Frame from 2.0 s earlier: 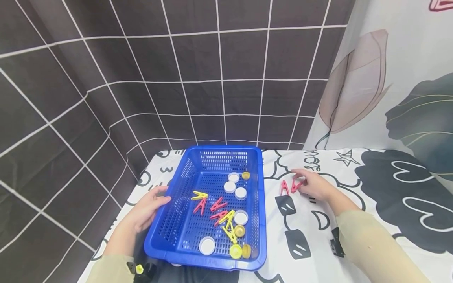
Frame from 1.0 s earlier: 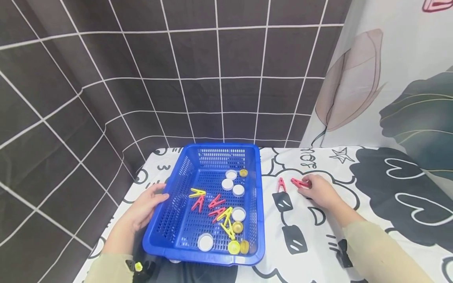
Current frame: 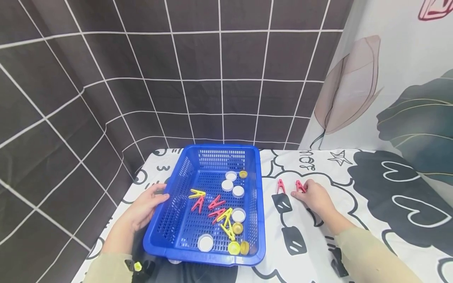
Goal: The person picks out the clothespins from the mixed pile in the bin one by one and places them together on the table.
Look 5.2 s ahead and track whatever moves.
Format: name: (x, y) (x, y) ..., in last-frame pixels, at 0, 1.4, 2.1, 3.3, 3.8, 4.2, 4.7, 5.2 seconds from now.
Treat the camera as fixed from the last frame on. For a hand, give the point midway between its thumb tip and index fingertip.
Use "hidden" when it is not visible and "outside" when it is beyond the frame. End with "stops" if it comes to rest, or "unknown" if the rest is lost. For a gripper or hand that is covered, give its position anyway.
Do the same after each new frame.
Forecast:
red clothespin: (217, 215) (217, 215) (217, 215) (212, 224) (210, 220) (214, 196) (248, 176) (284, 174)
right hand: (302, 193) (229, 172) (218, 202) (216, 233) (213, 226) (217, 202) (251, 180) (291, 177)

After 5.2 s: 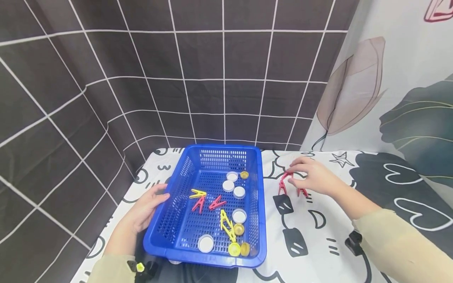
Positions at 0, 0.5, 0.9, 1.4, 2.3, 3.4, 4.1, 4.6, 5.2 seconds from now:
red clothespin: (286, 175) (306, 178) (321, 186) (323, 191) stops
right hand: (292, 178) (314, 181) (327, 189) (327, 194) (327, 187) (226, 199) (227, 229) (227, 231) (220, 223)

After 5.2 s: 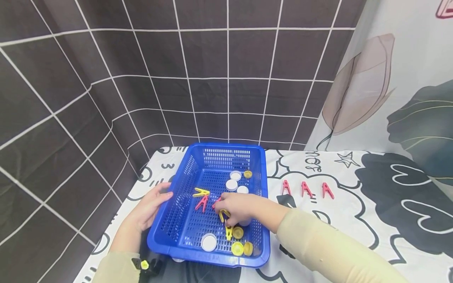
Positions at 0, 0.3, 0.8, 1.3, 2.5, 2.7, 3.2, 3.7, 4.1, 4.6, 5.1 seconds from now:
yellow clothespin: (224, 215) (223, 212) (223, 206) (243, 186) (339, 180) (345, 185) (345, 192) stops
right hand: (224, 223) (223, 220) (224, 211) (244, 192) (339, 184) (346, 188) (347, 196) (351, 195) (351, 188) (302, 170) (241, 191)

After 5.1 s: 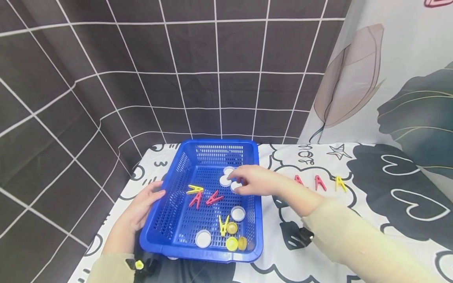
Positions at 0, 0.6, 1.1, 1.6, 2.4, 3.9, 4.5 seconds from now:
yellow clothespin: (224, 226) (224, 226) (222, 232) (220, 229) (213, 224) (240, 186) (275, 186)
right hand: (234, 187) (216, 214) (214, 229) (218, 232) (214, 229) (241, 187) (279, 188)

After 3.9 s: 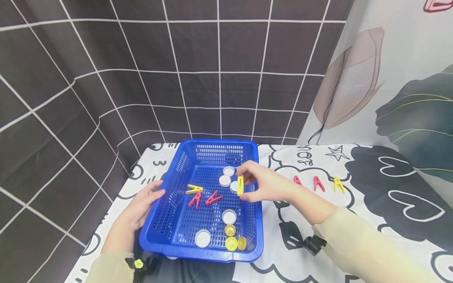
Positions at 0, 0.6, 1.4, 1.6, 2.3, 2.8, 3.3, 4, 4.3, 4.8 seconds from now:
yellow clothespin: (241, 186) (276, 186) (280, 207) (281, 207) (283, 200) stops
right hand: (242, 187) (279, 188) (288, 207) (288, 205) (288, 205) (287, 207) (286, 196) (235, 178) (222, 188) (216, 200)

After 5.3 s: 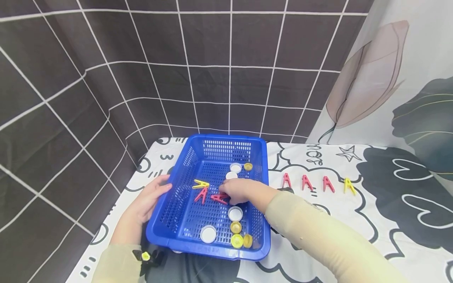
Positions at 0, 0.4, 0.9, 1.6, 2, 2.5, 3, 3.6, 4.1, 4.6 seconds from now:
red clothespin: (219, 198) (219, 199) (219, 200) (217, 195) (217, 178) (272, 167) (307, 179) (313, 202) stops
right hand: (228, 201) (226, 204) (226, 205) (223, 199) (226, 182) (278, 172) (311, 187) (317, 212) (317, 214) (314, 211)

